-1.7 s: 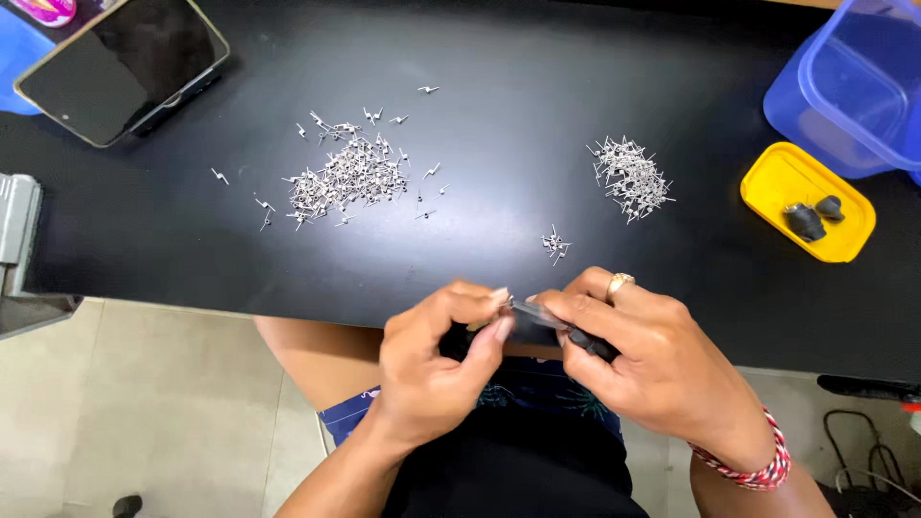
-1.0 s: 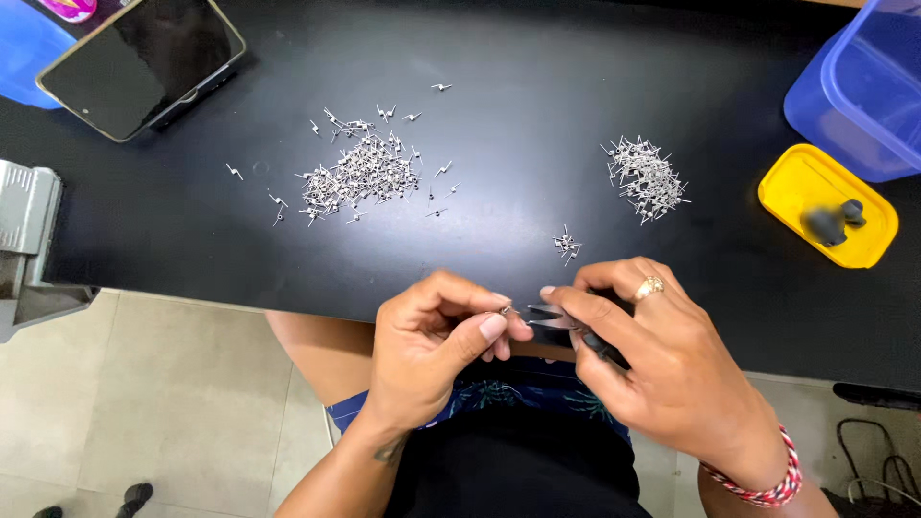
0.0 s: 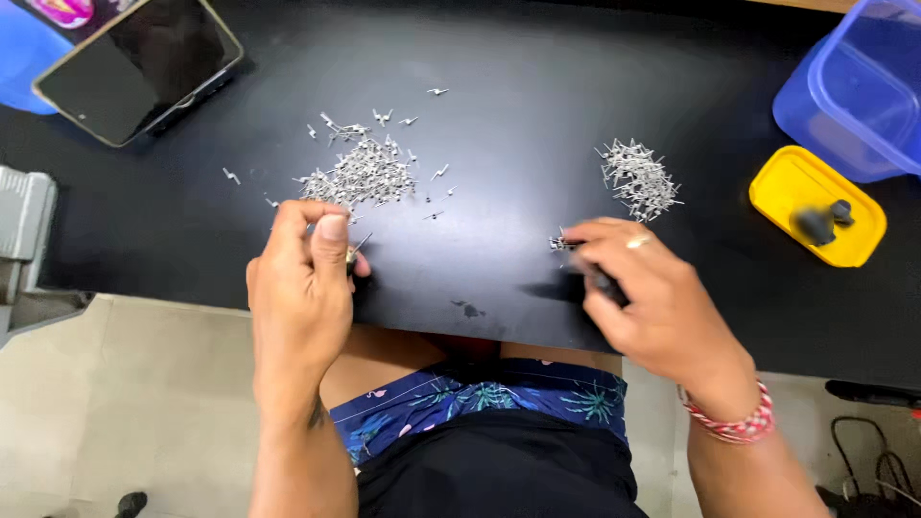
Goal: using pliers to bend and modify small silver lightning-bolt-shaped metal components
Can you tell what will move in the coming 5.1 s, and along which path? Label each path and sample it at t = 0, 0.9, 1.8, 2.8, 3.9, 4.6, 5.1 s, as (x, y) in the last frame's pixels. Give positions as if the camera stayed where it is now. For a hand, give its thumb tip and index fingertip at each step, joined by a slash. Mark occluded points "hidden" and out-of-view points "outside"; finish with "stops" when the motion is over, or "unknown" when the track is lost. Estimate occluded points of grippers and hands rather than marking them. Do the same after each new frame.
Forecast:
black-handled pliers: (593, 273) (613, 281) (597, 311) (576, 328) (573, 341) (632, 296) (616, 273)
black-handled pin tool with brass chuck: (347, 259) (508, 318) (488, 319) (479, 321) (484, 337) (397, 304) (403, 291)
silver lightning-bolt component: hidden hidden (518, 280) (520, 300) (520, 321) (495, 245) (479, 197)
left hand: (334, 213)/(349, 226) (537, 314)/(549, 296) (506, 288)/(513, 287) (518, 317)/(512, 300) (508, 322)/(512, 323) (429, 293)/(404, 274) (409, 262)/(410, 245)
right hand: (602, 284)/(579, 269) (600, 274)/(598, 283) (580, 325)/(570, 290) (586, 337)/(546, 312) (576, 338)/(550, 310) (624, 308)/(627, 292) (624, 279)/(606, 266)

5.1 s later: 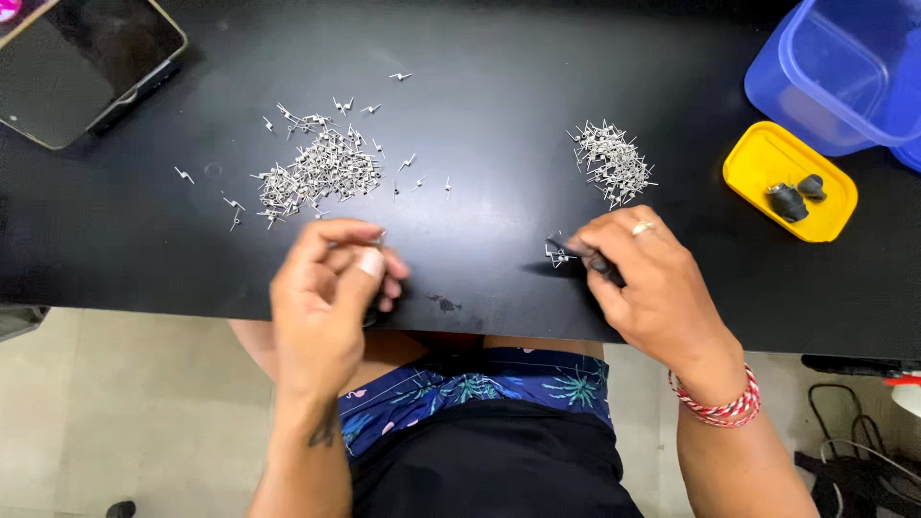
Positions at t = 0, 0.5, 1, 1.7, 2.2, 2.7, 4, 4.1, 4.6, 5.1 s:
black-handled pliers: (590, 258) (629, 266) (609, 286) (554, 298) (547, 321) (551, 323) (574, 318) (607, 284) (567, 263) (557, 244)
black-handled pin tool with brass chuck: (370, 288) (480, 312) (492, 322) (466, 323) (461, 327) (466, 350) (389, 329) (352, 287) (425, 286) (452, 296)
silver lightning-bolt component: hidden hidden (546, 299) (494, 271) (491, 293) (493, 301) hidden hidden hidden hidden
left hand: (375, 257)/(375, 240) (516, 304)/(527, 294) (538, 311)/(531, 308) (483, 282)/(491, 278) (478, 281)/(481, 299) (489, 321)/(469, 322) (439, 321)/(433, 327) (397, 264)/(392, 267) (438, 293)/(443, 263) (475, 287)/(491, 273)
right hand: (598, 263)/(579, 251) (581, 266)/(596, 261) (552, 304)/(577, 294) (557, 310)/(530, 276) (543, 325)/(521, 299) (551, 328)/(519, 307) (575, 325)/(553, 304) (595, 298)/(593, 279) (582, 261)/(553, 254) (562, 250)/(542, 239)

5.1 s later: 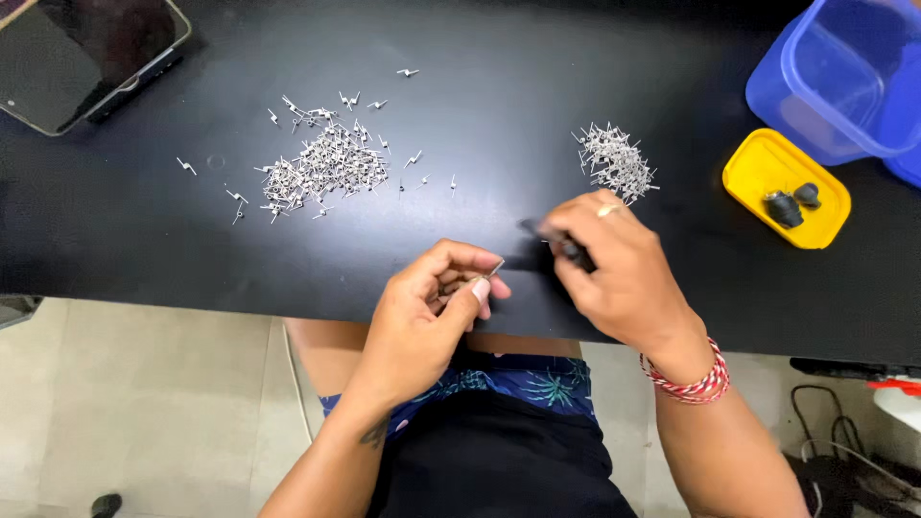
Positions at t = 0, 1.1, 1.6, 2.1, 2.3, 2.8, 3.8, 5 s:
black-handled pliers: (561, 243) (578, 259) (606, 265) (557, 286) (556, 288) (561, 293) (553, 316) (546, 337)
black-handled pin tool with brass chuck: (458, 292) (460, 299) (487, 303) (472, 317) (471, 319) (462, 291) (468, 347) (439, 335)
silver lightning-bolt component: hidden hidden (540, 281) (502, 263) (502, 265) (497, 262) (495, 294) (486, 318)
left hand: (481, 283)/(496, 270) (492, 288)/(507, 274) (531, 289)/(532, 292) (490, 271)/(497, 270) (491, 273)/(498, 272) (498, 282)/(506, 259) (493, 316)/(469, 311) (474, 319)/(476, 322)
right hand: (566, 249)/(547, 237) (586, 258)/(561, 251) (554, 275)/(578, 268) (564, 293)/(533, 264) (560, 297)/(528, 272) (557, 301)/(539, 273) (553, 318)/(524, 300) (551, 333)/(513, 312)

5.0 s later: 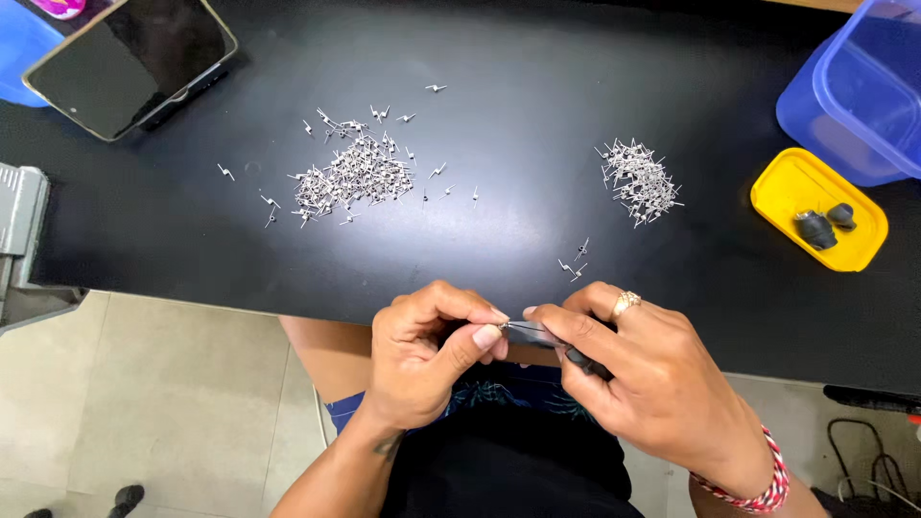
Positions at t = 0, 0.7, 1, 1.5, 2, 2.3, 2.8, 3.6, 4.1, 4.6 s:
black-handled pliers: (564, 347) (556, 319) (555, 323) (553, 343) (618, 285) (582, 282) (620, 272) (583, 313) (565, 313) (568, 312)
black-handled pin tool with brass chuck: (458, 340) (472, 343) (468, 342) (464, 353) (347, 282) (424, 283) (493, 317) (479, 327) (480, 326) (480, 336)
silver lightning-bolt component: (505, 325) (500, 299) (499, 305) (495, 327) hidden hidden hidden hidden hidden hidden
silver lightning-bolt component: hidden hidden hidden hidden hidden hidden (547, 295) (507, 282) (512, 289) (510, 292)
left hand: (492, 325)/(495, 328) (485, 303)/(501, 300) (490, 314)/(494, 301) (481, 334)/(487, 328) (374, 263)/(361, 188) (435, 293)/(438, 257) (532, 305)/(533, 303) (497, 288)/(505, 284) (502, 293)/(506, 291) (499, 299)/(507, 295)
right hand: (570, 343)/(532, 320) (562, 321)/(528, 296) (560, 323)/(526, 304) (561, 344)/(526, 322) (615, 291)/(608, 281) (592, 281)/(570, 276) (564, 288)/(589, 281) (570, 326)/(552, 302) (564, 321)/(546, 303) (572, 314)/(545, 293)

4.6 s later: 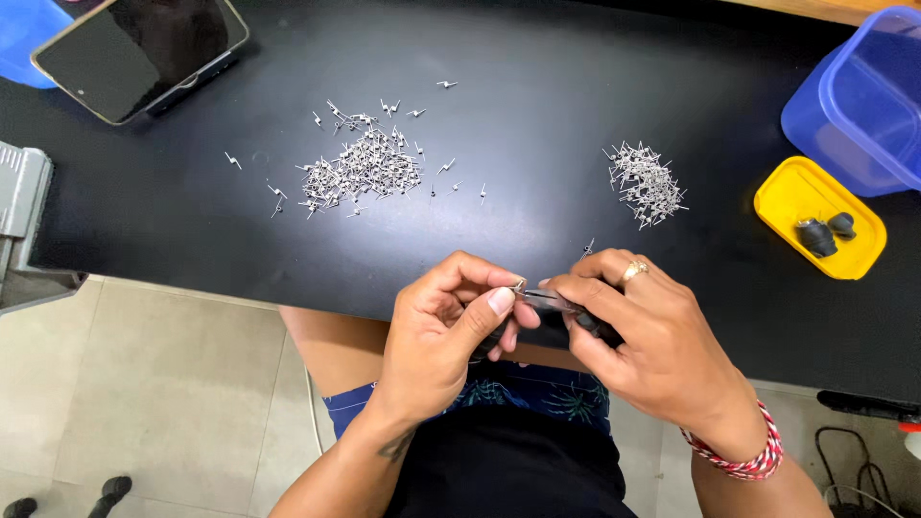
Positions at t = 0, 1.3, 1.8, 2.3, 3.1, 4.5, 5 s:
black-handled pliers: (574, 309) (568, 331) (583, 326) (567, 343) (574, 327) (574, 339) (548, 345)
black-handled pin tool with brass chuck: (488, 331) (480, 329) (482, 351) (468, 339) (461, 343) (468, 352) (442, 341)
silver lightning-bolt component: (518, 288) (510, 304) (509, 308) (516, 326) (485, 296) (492, 320) (495, 334)
left hand: (508, 294)/(515, 291) (508, 324)/(496, 327) (508, 317)/(506, 275) (504, 326)/(510, 321) (472, 300)/(480, 296) (481, 327)/(487, 322) (484, 337)/(484, 334)
right hand: (579, 312)/(552, 291) (572, 339)/(543, 313) (586, 336)/(557, 304) (571, 339)/(545, 315) (573, 333)/(546, 300) (576, 342)/(544, 310) (553, 343)/(524, 312)

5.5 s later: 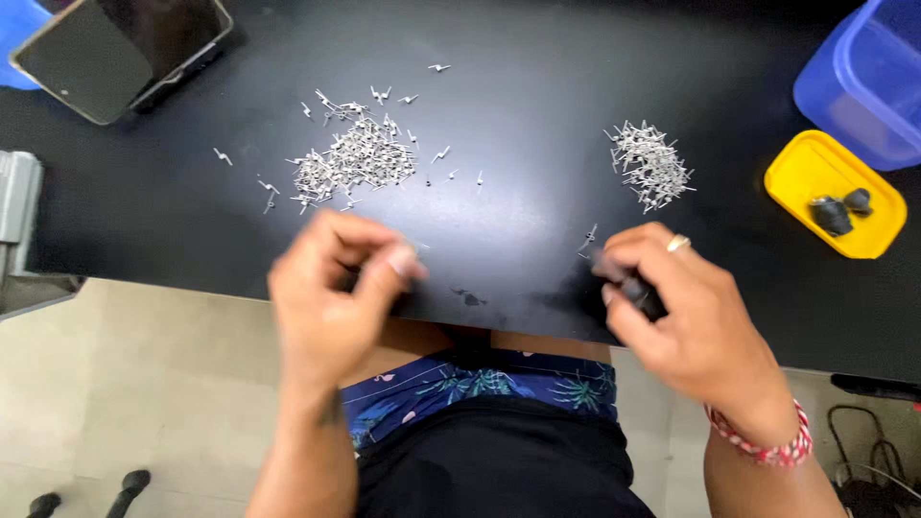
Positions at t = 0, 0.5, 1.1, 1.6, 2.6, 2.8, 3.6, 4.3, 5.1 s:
black-handled pliers: (626, 282) (582, 257) (603, 278) (572, 297) (572, 322) (573, 318) (562, 342) (629, 245) (637, 285)
black-handled pin tool with brass chuck: (367, 270) (454, 281) (493, 310) (487, 323) (482, 337) (484, 338) (446, 339) (350, 249) (510, 318)
silver lightning-bolt component: hidden hidden (549, 290) (516, 274) (518, 299) (513, 297) (505, 335) hidden hidden
left hand: (405, 247)/(391, 248) (470, 290)/(479, 260) (534, 298)/(534, 288) (504, 284)/(512, 280) (508, 314)/(500, 315) (502, 303)/(507, 298) (495, 339)/(492, 335) (339, 209)/(352, 214) (559, 309)/(557, 306)
right hand: (611, 295)/(608, 273) (610, 266)/(582, 253) (565, 295)/(574, 281) (575, 308)/(545, 277) (575, 324)/(543, 305) (579, 326)/(541, 298) (562, 339)/(532, 315) (630, 247)/(620, 241) (577, 299)/(605, 293)

